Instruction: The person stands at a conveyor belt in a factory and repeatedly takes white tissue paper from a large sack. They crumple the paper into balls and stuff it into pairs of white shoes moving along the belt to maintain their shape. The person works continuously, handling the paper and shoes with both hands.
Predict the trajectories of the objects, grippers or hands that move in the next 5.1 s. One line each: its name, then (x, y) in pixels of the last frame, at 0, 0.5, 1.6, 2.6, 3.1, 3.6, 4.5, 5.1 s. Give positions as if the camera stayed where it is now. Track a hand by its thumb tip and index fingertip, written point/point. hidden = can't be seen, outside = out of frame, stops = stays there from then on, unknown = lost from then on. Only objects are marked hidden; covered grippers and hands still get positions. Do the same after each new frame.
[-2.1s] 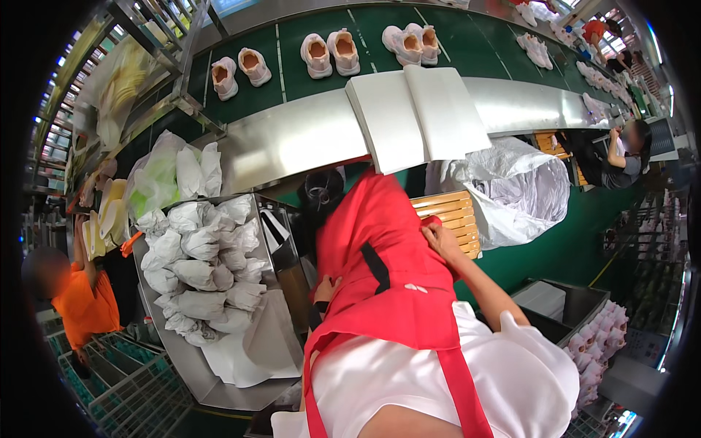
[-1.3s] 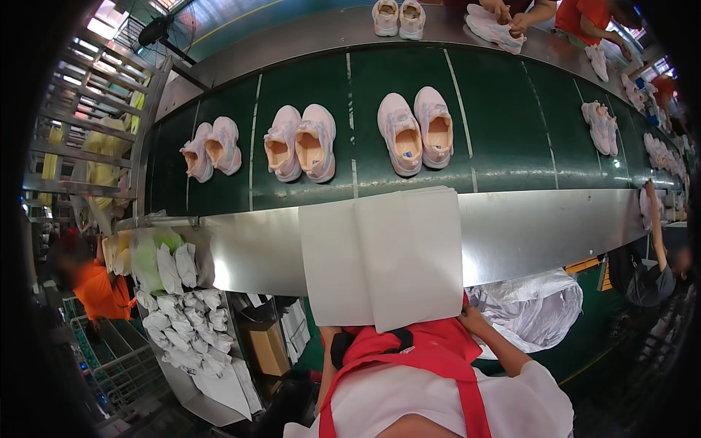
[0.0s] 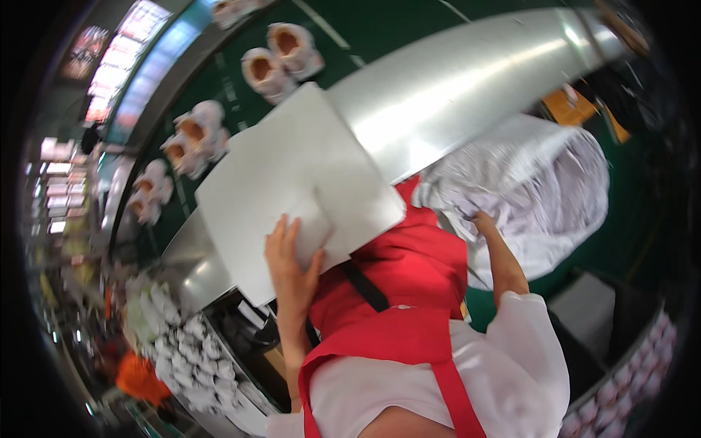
stack of white tissue paper sheets: (296, 192) (292, 189) (279, 186) (278, 190) (289, 196) stops
small brown rubber block: hidden hidden (290, 222) (253, 202) (260, 218) stops
crumpled white paper wad: (164, 304) (164, 304) (164, 304) (145, 239) (265, 102) (214, 101) (318, 25) hidden
crumpled white paper wad: (150, 314) (150, 314) (150, 314) (131, 257) (218, 165) (241, 195) stops
white sneaker: (296, 50) (296, 50) (296, 50) (296, 50) (296, 50) (296, 50) (333, 36) (328, 38)
left hand: (316, 252)/(296, 220) (312, 246)/(301, 244) (256, 267)/(261, 260) (148, 263)/(132, 268) (233, 202)/(227, 174) (205, 77)/(220, 72) (312, 19)/(313, 16) (332, 19)/(328, 9)
right hand: (468, 222)/(471, 222) (482, 211)/(481, 209) (288, 222)/(258, 209) (254, 216)/(229, 183) (286, 113)/(282, 93) (241, 102)/(260, 70) (330, 42)/(334, 22) (339, 19)/(333, 7)

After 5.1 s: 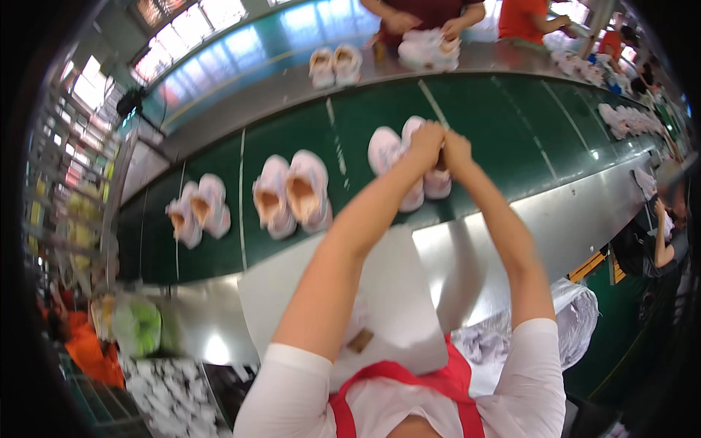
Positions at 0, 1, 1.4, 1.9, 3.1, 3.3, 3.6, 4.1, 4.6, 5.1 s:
stack of white tissue paper sheets: (361, 307) (361, 307) (361, 307) (361, 307) (361, 307) (361, 307) (338, 305) (373, 308) (360, 310) (355, 306)
small brown rubber block: (359, 341) (359, 341) (359, 341) (359, 341) (359, 341) (359, 341) (359, 341) (359, 341) (371, 340) (379, 316)
crumpled white paper wad: (356, 318) (350, 299) (391, 250) (459, 198) hidden hidden hidden hidden hidden hidden
white sneaker: (430, 162) (459, 169) stops
white sneaker: (392, 162) (392, 162) (392, 162) (420, 164) (425, 168) (423, 166) (467, 153) stops
left hand: (443, 147)/(443, 136) (323, 311)/(323, 286) (383, 226)/(389, 210) (419, 154)/(414, 141) (434, 155)/(434, 142) (429, 151)/(428, 140) (388, 286)/(372, 239) (376, 322)/(377, 282) (360, 291)/(365, 257) (164, 353)/(147, 349)
right hand: (444, 146)/(443, 131) (355, 330)/(380, 284) (383, 282)/(411, 242) (460, 225)/(474, 208) (439, 157)/(439, 144) (437, 150)/(439, 140) (390, 262)/(383, 226) (405, 332)/(411, 294) (385, 331)/(376, 305) (386, 320)/(388, 285)

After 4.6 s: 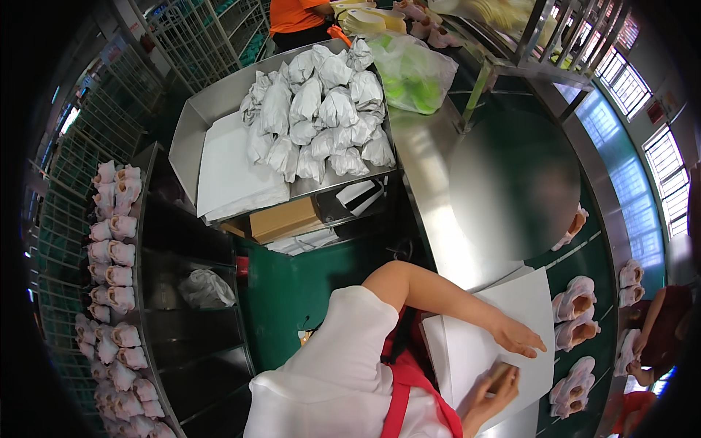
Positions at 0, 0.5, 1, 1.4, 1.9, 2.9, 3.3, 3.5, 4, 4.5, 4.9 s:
small brown rubber block: (498, 376) (509, 372) (510, 370) (509, 369) (507, 362) (516, 362) stops
crumpled white paper wad: hidden hidden hidden (308, 56) (294, 55) (537, 352) (562, 336) (560, 339) (575, 355) (571, 346) (568, 340)
crumpled white paper wad: hidden hidden hidden hidden (276, 57) (499, 224) stops
left hand: (531, 355)/(543, 347) (445, 145)/(449, 120) (314, 81)/(321, 56) (301, 66)/(306, 57) (302, 58)/(274, 66) (507, 292)/(524, 259) (579, 331)/(574, 329) (583, 333)/(578, 331) (587, 330)/(593, 322) (583, 327)/(584, 324) (573, 334)/(584, 331)
right hand: (495, 379)/(517, 368) (497, 374)/(522, 368) (502, 373)/(517, 365) (500, 375)/(518, 364) (496, 372)/(516, 360) (545, 360)/(545, 343) (552, 357)/(570, 353) (543, 350)/(562, 347) (564, 361)/(574, 366) (568, 336)/(571, 336) (566, 345)/(582, 339)

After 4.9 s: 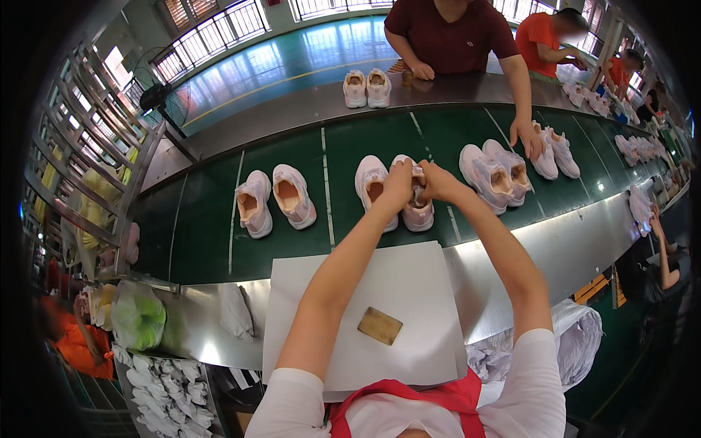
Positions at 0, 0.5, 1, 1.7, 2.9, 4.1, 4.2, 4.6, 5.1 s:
crumpled white paper wad: (235, 311) (235, 311) (243, 260) (390, 217) hidden hidden hidden hidden hidden
crumpled white paper wad: hidden hidden hidden hidden hidden (113, 379) (113, 379) (117, 357) (126, 347)
white sneaker: (413, 195) (429, 188) (430, 204) stops
white sneaker: (375, 191) (375, 191) (375, 191) (375, 191) (397, 192) (433, 178) stops
left hand: (411, 187)/(411, 170) (385, 205)/(369, 182) (264, 257)/(240, 246) (380, 178)/(380, 182) (401, 173)/(400, 168) (162, 278)/(137, 272) (120, 319)/(103, 331) (124, 358)/(127, 359) (133, 357)/(136, 357)
right hand: (423, 196)/(422, 171) (439, 183)/(440, 160) (374, 305)/(366, 275) (400, 244)/(414, 216) (405, 177)/(402, 169) (377, 331)/(358, 308) (380, 328)/(362, 306) (386, 320)/(367, 303) (383, 319)/(365, 304)

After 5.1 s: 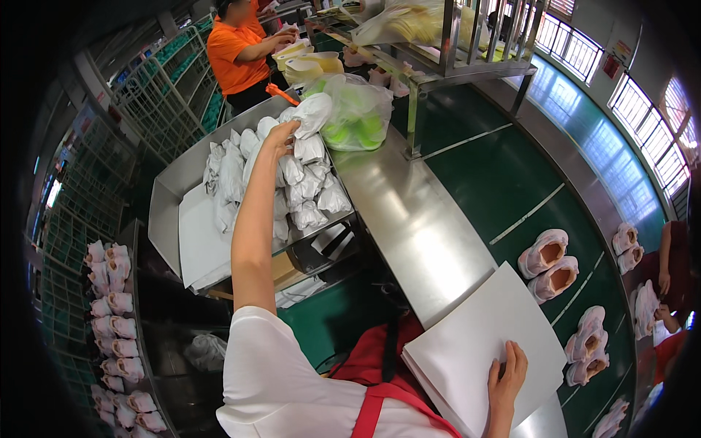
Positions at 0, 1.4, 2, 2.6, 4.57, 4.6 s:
crumpled white paper wad: (312, 113) (531, 298) (571, 308) (559, 289) hidden hidden
crumpled white paper wad: (287, 120) (449, 226) (449, 226) (449, 226) (571, 299) (570, 302)
white sneaker: (554, 278) (554, 278) (562, 281) (556, 287) (575, 303) (575, 303)
left hand: (299, 122)/(296, 124) (524, 271)/(526, 259) (567, 275)/(574, 266) (565, 277)/(566, 272) (563, 296)/(567, 281) (561, 300)/(567, 284)
right hand: (498, 364)/(509, 346) (507, 317)/(538, 288) (556, 320)/(574, 318) (549, 297)/(557, 293) (555, 317)/(564, 299) (556, 319)/(564, 302)

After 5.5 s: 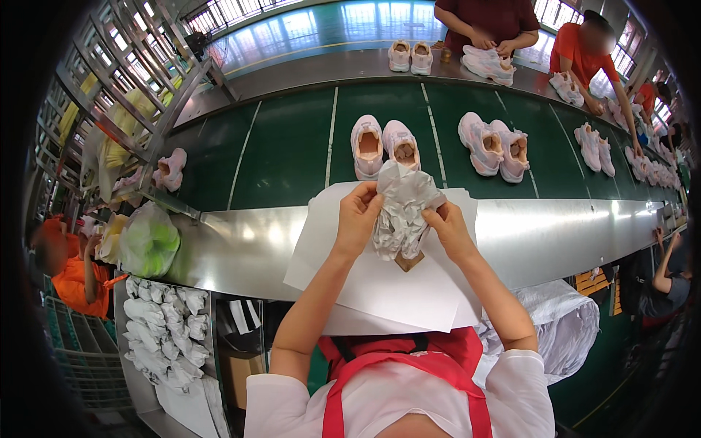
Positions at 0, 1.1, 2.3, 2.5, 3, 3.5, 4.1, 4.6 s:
small brown rubber block: (409, 260) (409, 260) (409, 260) (409, 260) (401, 250) (413, 267) (417, 264) (443, 244)
crumpled white paper wad: (403, 210) (392, 149) hidden hidden hidden hidden hidden hidden
white sneaker: (402, 146) (402, 146) (413, 154) (419, 150) (413, 144) stops
white sneaker: (367, 147) (374, 151) (384, 149) (385, 144) (384, 150) stops
left hand: (381, 195)/(386, 185) (377, 136)/(377, 123) (383, 138)/(378, 127) (393, 168)/(388, 155) (381, 241)/(374, 209) (314, 263)/(299, 251) (335, 255)/(318, 228) (419, 246)/(431, 238)
right hand: (423, 210)/(420, 202) (398, 165)/(413, 161) (413, 148)/(418, 124) (426, 174)/(435, 149) (408, 267)/(408, 234) (425, 278)/(422, 250) (422, 271)/(425, 257) (445, 251)/(450, 243)

